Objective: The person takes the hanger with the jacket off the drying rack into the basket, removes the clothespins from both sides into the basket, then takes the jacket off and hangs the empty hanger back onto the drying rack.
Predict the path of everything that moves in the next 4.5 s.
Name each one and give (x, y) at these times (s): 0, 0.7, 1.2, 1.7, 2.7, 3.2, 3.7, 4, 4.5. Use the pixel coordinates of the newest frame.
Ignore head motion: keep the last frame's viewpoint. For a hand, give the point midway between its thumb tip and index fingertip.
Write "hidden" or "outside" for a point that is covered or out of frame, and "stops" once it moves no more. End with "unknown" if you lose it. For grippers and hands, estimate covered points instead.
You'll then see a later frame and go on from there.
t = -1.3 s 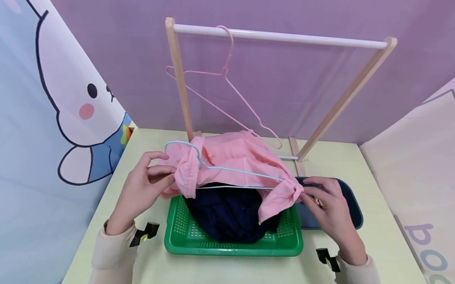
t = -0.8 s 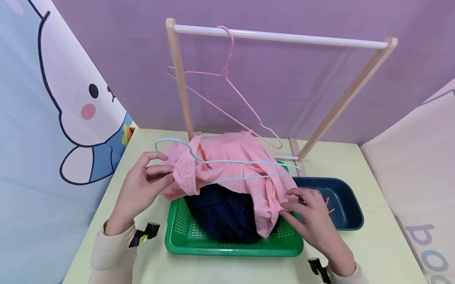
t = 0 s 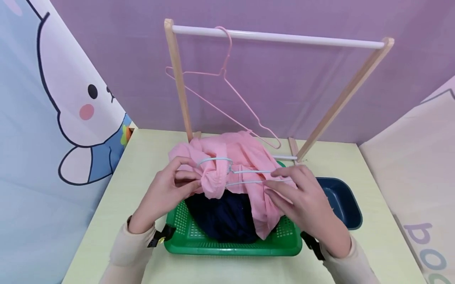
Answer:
light blue wire hanger: (245, 175) (258, 175) (304, 178) (349, 178) (345, 153) (333, 135) (319, 94) (309, 93) (304, 98)
left hand: (198, 176) (223, 185) (227, 192) (184, 194) (170, 207) stops
right hand: (265, 189) (270, 176) (317, 174) (370, 170) (367, 143) (352, 122) (344, 84) (332, 83) (325, 88)

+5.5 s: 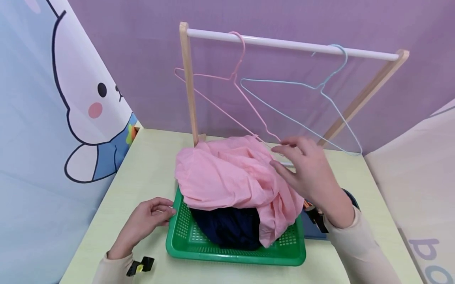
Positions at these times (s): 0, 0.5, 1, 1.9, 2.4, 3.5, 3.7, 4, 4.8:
pink jacket: (240, 178) (240, 178) (230, 188) (230, 189) (242, 187) (251, 186) (250, 185) (249, 190) (252, 192)
right hand: (270, 156) (199, 154) (185, 159) (189, 154) (244, 184) (246, 219) (248, 216) (262, 192) (270, 166)

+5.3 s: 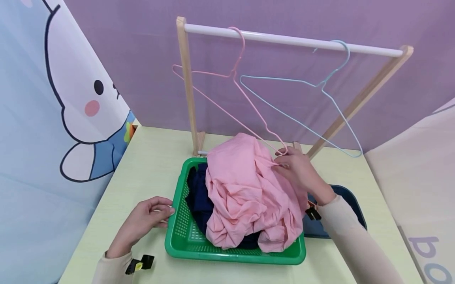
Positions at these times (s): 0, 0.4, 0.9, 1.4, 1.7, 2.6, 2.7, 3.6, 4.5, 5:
pink jacket: (252, 192) (244, 198) (234, 195) (230, 196) (231, 196) (240, 200) (239, 200) (242, 200) (236, 200) (236, 200)
right hand: (271, 168) (257, 194) (235, 212) (232, 213) (238, 208) (253, 146) (249, 145) (267, 169) (241, 225) (224, 212)

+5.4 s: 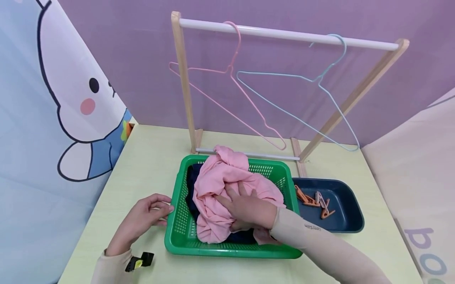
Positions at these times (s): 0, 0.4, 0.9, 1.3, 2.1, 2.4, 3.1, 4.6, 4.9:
right hand: (221, 213) (221, 211) (233, 159) (225, 152) (244, 175) (230, 207) (215, 226) (231, 156) (235, 157)

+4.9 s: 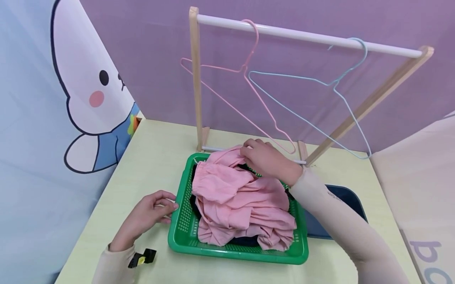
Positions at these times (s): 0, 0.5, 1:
pink jacket: (242, 203) (237, 203) (233, 204)
right hand: (242, 158) (237, 190) (221, 212)

